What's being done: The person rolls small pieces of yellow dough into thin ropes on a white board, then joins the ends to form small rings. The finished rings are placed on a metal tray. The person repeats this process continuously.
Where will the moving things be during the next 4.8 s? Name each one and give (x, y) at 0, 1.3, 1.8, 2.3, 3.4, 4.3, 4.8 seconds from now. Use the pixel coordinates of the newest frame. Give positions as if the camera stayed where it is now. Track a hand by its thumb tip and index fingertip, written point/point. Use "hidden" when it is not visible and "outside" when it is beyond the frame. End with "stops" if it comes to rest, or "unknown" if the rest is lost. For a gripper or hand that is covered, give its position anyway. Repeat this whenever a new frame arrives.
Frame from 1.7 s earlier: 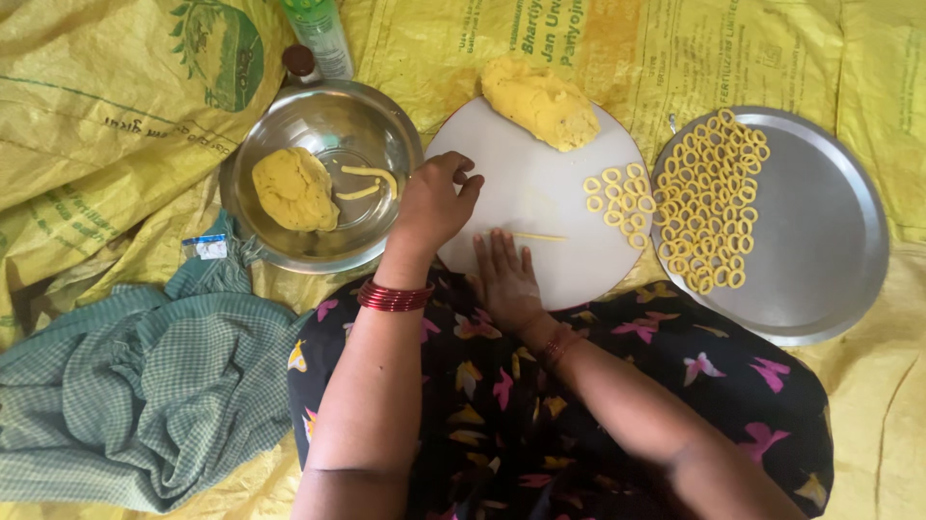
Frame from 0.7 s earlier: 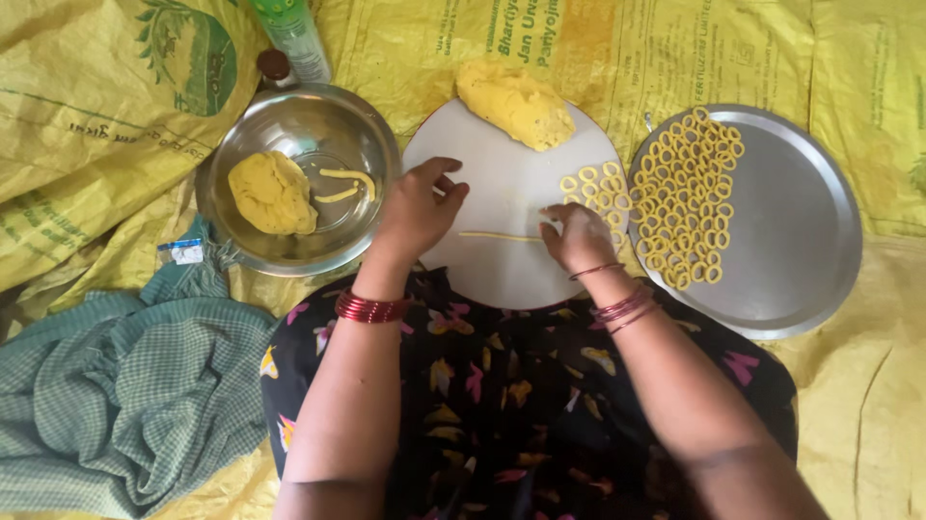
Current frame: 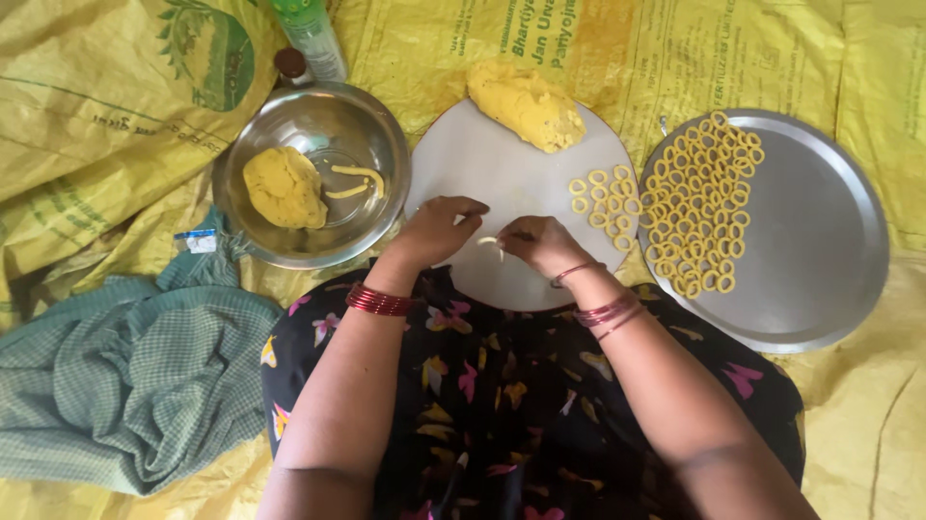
thin yellow dough rope (ring piece): (495, 243) (487, 218) (489, 215) (486, 208) (494, 211) (604, 200) hidden
left hand: (479, 220)/(485, 209) (480, 199)/(487, 203) (480, 210)/(482, 216) (478, 199)/(483, 204) (481, 205)/(483, 210) (473, 198)/(472, 199) (467, 194)/(465, 193)
right hand: (500, 242)/(501, 241) (507, 222)/(497, 217) (501, 207)/(500, 191) (521, 214)/(531, 173) (506, 210)/(505, 191) (605, 204)/(607, 196) (551, 232)/(544, 216)

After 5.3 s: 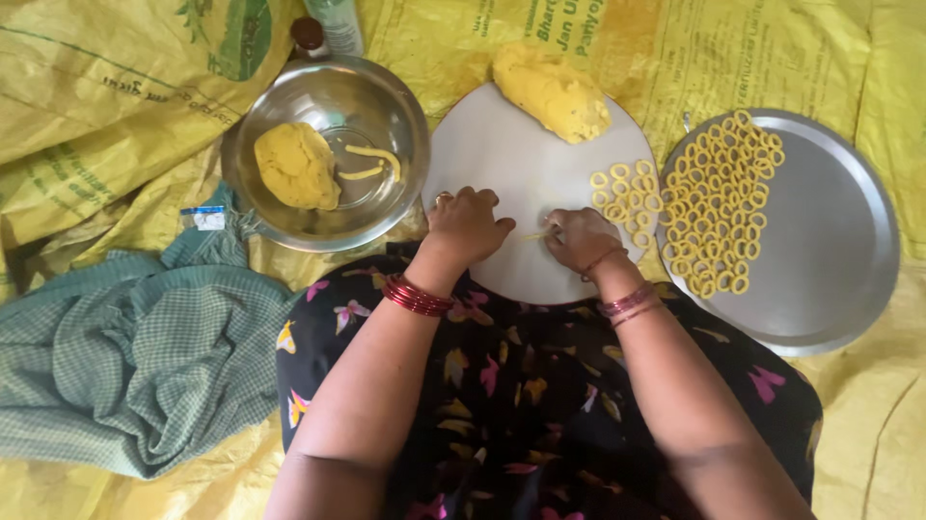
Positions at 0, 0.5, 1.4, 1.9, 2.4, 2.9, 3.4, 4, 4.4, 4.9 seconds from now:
short yellow dough strip: (360, 173) (360, 173) (493, 186) (535, 231) (542, 212) (530, 233) (535, 202) (527, 218) (521, 230) (530, 187)
left hand: (512, 226)/(492, 203) (438, 105)/(417, 73) (296, 88)/(282, 66) (345, 105)/(330, 85) (353, 99)/(342, 81) (361, 96)/(355, 79) (362, 98)/(358, 80) (365, 95)/(364, 79) (367, 93)/(369, 81) (370, 96)/(372, 82)
right hand: (546, 234)/(547, 224) (412, 170)/(401, 147) (504, 184)/(507, 186) (546, 234)/(551, 225) (507, 249)/(538, 201) (496, 276)/(520, 228) (501, 207)/(529, 167) (497, 188)/(529, 151) (495, 275)/(514, 239) (511, 197)/(546, 164)

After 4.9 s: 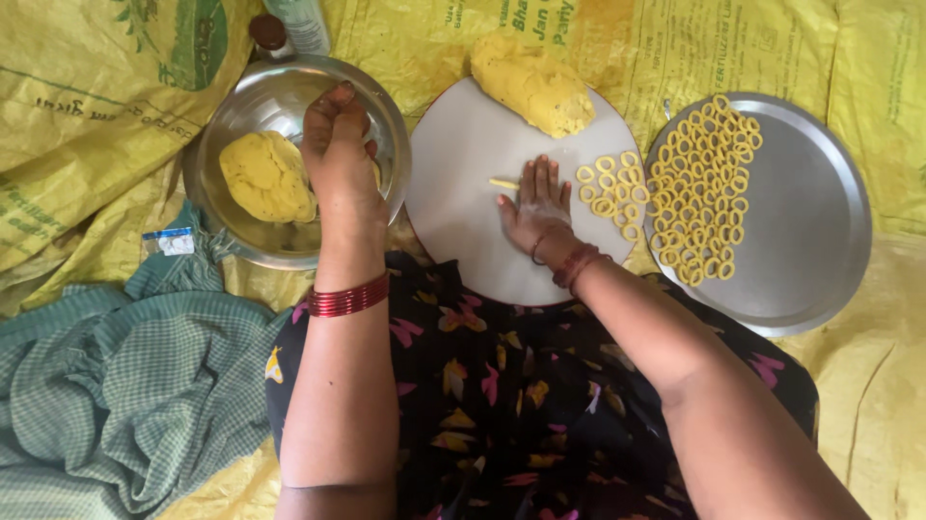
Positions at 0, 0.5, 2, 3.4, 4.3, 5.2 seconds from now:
short yellow dough strip: (517, 186) (514, 226) (512, 211) (508, 195) (512, 194) (501, 187)
left hand: (350, 106)/(351, 91) (351, 102)/(356, 92) (364, 108)/(371, 99) (364, 115)/(370, 109) (372, 112)/(381, 105) (371, 113)/(377, 104)
right hand: (499, 198)/(531, 161) (482, 276)/(506, 232) (473, 270)/(490, 219) (494, 214)/(524, 175) (504, 216)/(533, 173) (483, 206)/(508, 162)

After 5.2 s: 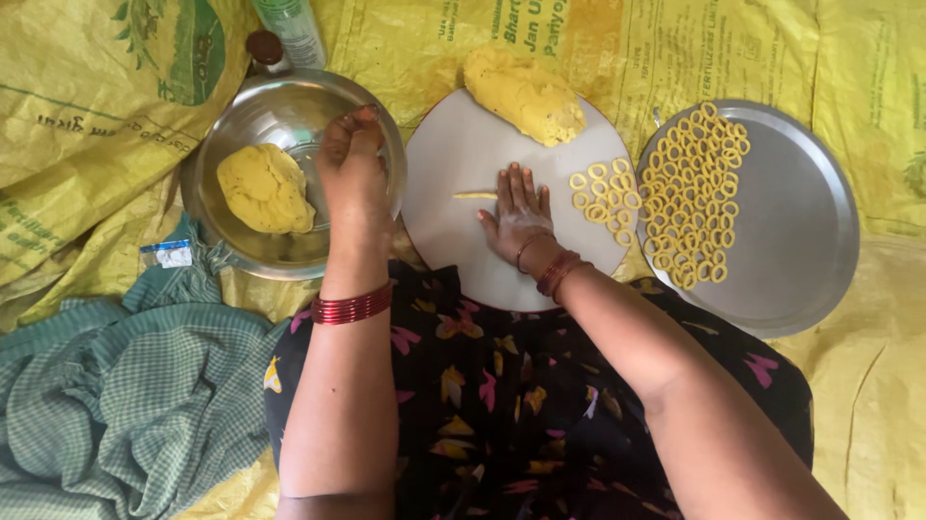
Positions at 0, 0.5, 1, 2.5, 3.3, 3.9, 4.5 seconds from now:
short yellow dough strip: (498, 195) (505, 229) (508, 211) (504, 200) (505, 207) (500, 212) (498, 185)
left hand: (369, 124)/(375, 116) (375, 122)/(382, 115) (375, 123)/(382, 113) (380, 126)/(387, 122) (388, 124)/(392, 120) stops
right hand: (480, 214)/(505, 170) (469, 286)/(488, 237) (464, 249)/(483, 200) (441, 225)/(453, 182) (465, 273)/(486, 225) (457, 268)/(484, 222) (475, 210)/(501, 170)

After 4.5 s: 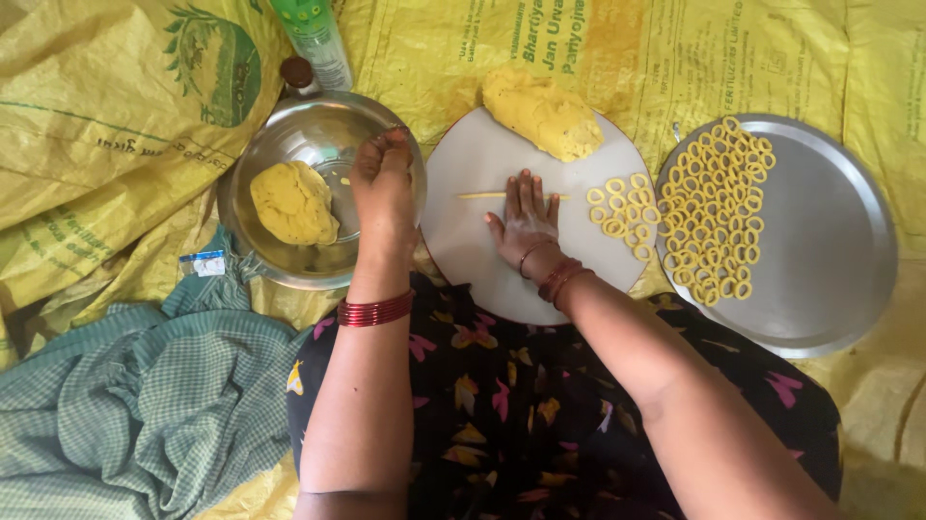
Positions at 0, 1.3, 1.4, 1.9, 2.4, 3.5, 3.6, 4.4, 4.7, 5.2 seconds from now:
short yellow dough strip: (511, 194) (508, 228) (508, 227) (514, 211) (516, 239) (524, 235) stops
left hand: (400, 143)/(406, 135) (399, 144)/(405, 136) (400, 145)/(407, 137) (405, 146)/(411, 139) (398, 141)/(405, 137) (517, 307)/(510, 303) (516, 310)/(510, 306) (417, 261)/(407, 258) (404, 261)/(398, 264) (449, 270)/(437, 267)
right hand: (488, 218)/(514, 178) (502, 293)/(527, 245) (505, 284)/(530, 238) (516, 241)/(535, 196) (514, 285)/(528, 241) (693, 202)/(655, 199) (704, 196)/(663, 194) (823, 191)/(761, 173) (791, 193)/(748, 187) (649, 186)/(634, 189)

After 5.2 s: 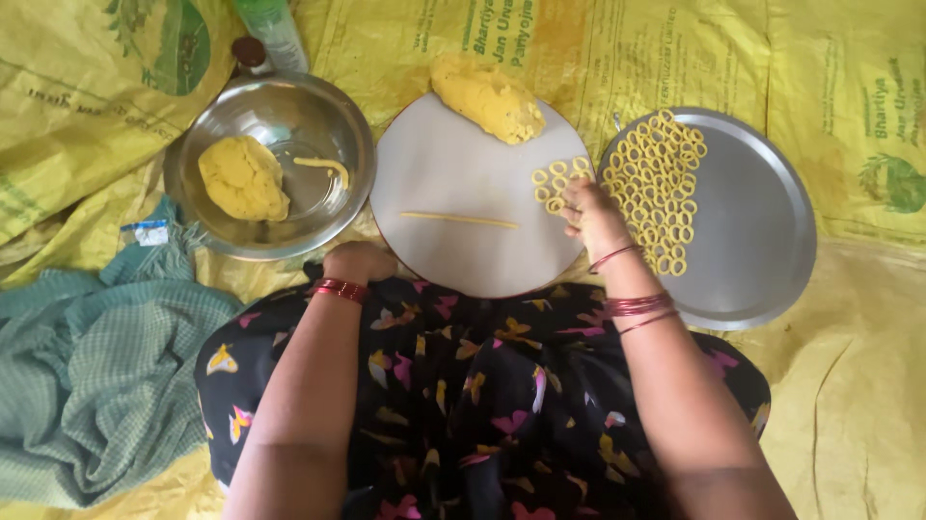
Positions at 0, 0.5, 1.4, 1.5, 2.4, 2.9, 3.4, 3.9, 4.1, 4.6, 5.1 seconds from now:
left hand: (394, 258)/(384, 256) (392, 252)/(380, 252) (413, 228)/(418, 221) (414, 230)/(421, 220) (412, 228)/(378, 188) (414, 238)/(397, 206) (399, 216)/(373, 177) stops
right hand: (579, 175)/(569, 181) (521, 215)/(524, 206) (518, 234)/(523, 228) (527, 235)/(527, 230) (481, 237)/(508, 201) (467, 244)/(497, 209) (460, 268)/(493, 231) (460, 260)/(486, 220) (449, 262)/(476, 226) (454, 261)/(477, 223) (444, 233)/(467, 196)

